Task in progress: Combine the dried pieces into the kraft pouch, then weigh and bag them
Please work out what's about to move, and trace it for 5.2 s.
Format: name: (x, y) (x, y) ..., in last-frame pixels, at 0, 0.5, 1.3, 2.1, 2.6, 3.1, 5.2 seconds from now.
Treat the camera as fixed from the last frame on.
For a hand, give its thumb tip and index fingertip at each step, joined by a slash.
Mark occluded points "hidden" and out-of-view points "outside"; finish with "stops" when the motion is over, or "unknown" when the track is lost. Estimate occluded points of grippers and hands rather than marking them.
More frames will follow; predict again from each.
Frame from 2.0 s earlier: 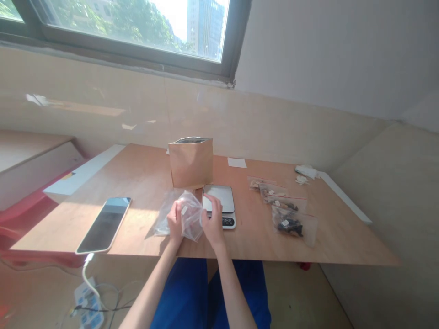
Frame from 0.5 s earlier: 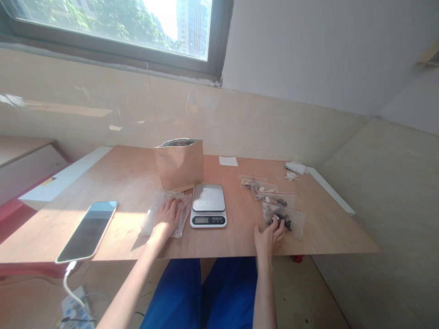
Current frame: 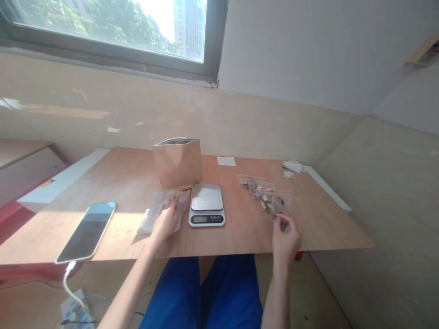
empty clear zip bag: (173, 210) (173, 215) (164, 214) (164, 214) (164, 214) (164, 214) hidden
clear zip bag for dark dried pieces: (281, 217) (228, 240) (197, 220) (195, 215) (194, 218) (202, 216) (174, 204)
left hand: (174, 207)/(177, 197) (178, 203)/(178, 195) (200, 209)/(196, 221) (203, 210)/(196, 225) (200, 217)/(198, 227) (174, 209)/(183, 222) (168, 197)/(174, 201)
right hand: (278, 217)/(276, 217) (249, 209)/(248, 209) (200, 216)/(195, 219) (204, 212)/(199, 219) (200, 217)/(198, 222) (228, 207)/(227, 213) (168, 129)/(168, 130)

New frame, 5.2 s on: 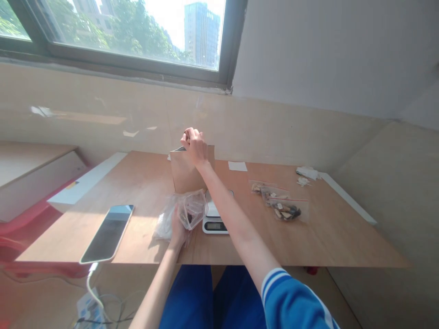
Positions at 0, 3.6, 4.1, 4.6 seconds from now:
handful of dark dried slices: hidden (211, 146) (202, 146) hidden
right hand: (185, 136)/(185, 136) (202, 144)/(207, 143) (195, 147)/(197, 143) (203, 150)/(202, 138)

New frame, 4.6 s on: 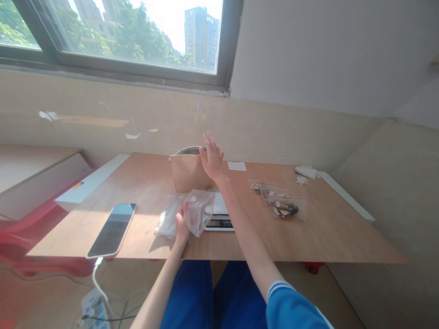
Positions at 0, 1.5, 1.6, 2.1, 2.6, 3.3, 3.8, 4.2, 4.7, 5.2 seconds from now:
clear zip bag for mixed dried pieces: (287, 208) (289, 208) (289, 208) (243, 211) (213, 222) (211, 223) (207, 213) (214, 220) stops
right hand: (202, 150)/(201, 138) (275, 209)/(280, 201) (279, 212)/(280, 205) (246, 229)/(245, 213) (221, 237)/(207, 228) (218, 222)/(215, 224) (216, 221)/(208, 221) (218, 218)/(213, 222) (219, 220)/(214, 224) (214, 223)/(211, 228)

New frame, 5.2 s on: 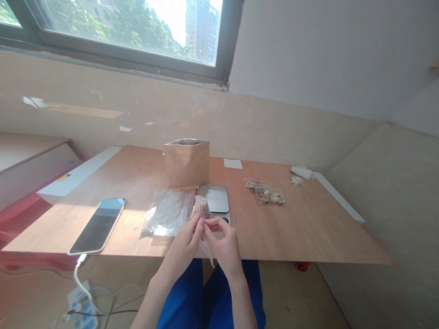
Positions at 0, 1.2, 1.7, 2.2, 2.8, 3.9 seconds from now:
clear zip bag for mixed dried pieces: (204, 223) (195, 214) (185, 210) (180, 210) (180, 215) (181, 214)
left hand: (204, 221)/(207, 228) (183, 205)/(193, 204) (177, 198)/(182, 206) unknown
right hand: (205, 222)/(202, 227) (203, 212)/(200, 209) (183, 200)/(181, 198) (170, 209)/(173, 206) (188, 200)/(185, 199) (178, 205)/(177, 205)

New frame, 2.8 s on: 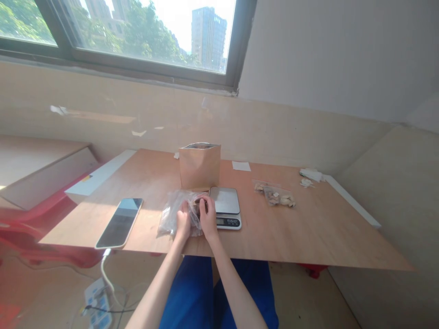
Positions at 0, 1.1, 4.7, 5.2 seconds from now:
handful of dark and brown dried pieces: hidden hidden (218, 159) (205, 143)
right hand: (202, 200)/(199, 199) (193, 205)/(191, 205) (214, 156)/(214, 158) (203, 141)/(200, 138)

